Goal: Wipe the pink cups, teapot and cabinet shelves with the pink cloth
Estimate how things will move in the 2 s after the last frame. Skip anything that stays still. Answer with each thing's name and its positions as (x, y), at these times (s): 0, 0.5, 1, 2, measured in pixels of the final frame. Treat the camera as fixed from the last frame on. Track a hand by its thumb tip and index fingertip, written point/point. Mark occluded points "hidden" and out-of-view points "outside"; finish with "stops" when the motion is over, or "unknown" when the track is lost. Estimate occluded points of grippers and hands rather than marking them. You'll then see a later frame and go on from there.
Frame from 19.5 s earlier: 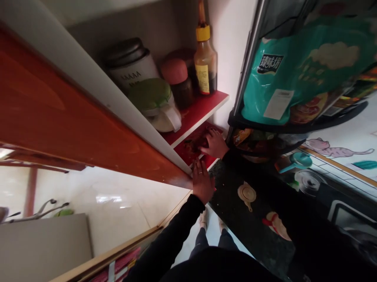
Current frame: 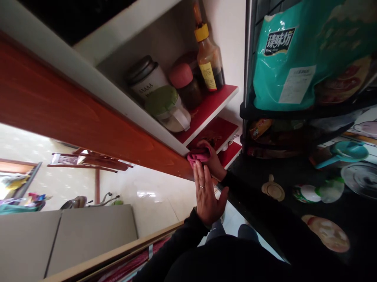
pink cloth: (197, 157) hidden hidden (216, 168)
left hand: (225, 187)/(206, 167) (225, 186)/(208, 167) (225, 184)/(206, 165) (232, 191)/(219, 174)

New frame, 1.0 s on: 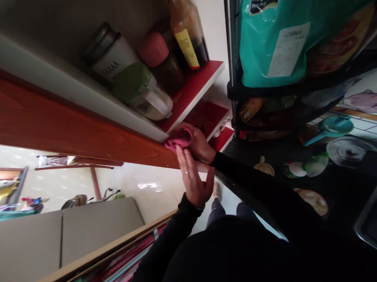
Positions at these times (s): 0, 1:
left hand: (215, 171)/(193, 154) (224, 177)/(211, 162)

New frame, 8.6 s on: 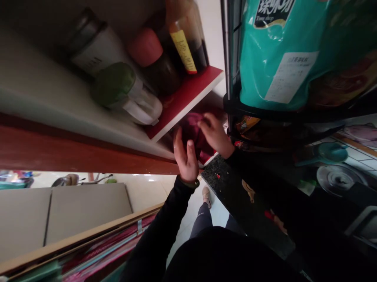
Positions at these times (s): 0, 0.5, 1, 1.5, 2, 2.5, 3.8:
pink cloth: (193, 129) (201, 118) (200, 114) (199, 121) (199, 119) (199, 117) (193, 131)
right hand: (199, 120)/(196, 118) (199, 97)/(195, 88) (195, 107)/(196, 96) (208, 127)/(204, 122) unknown

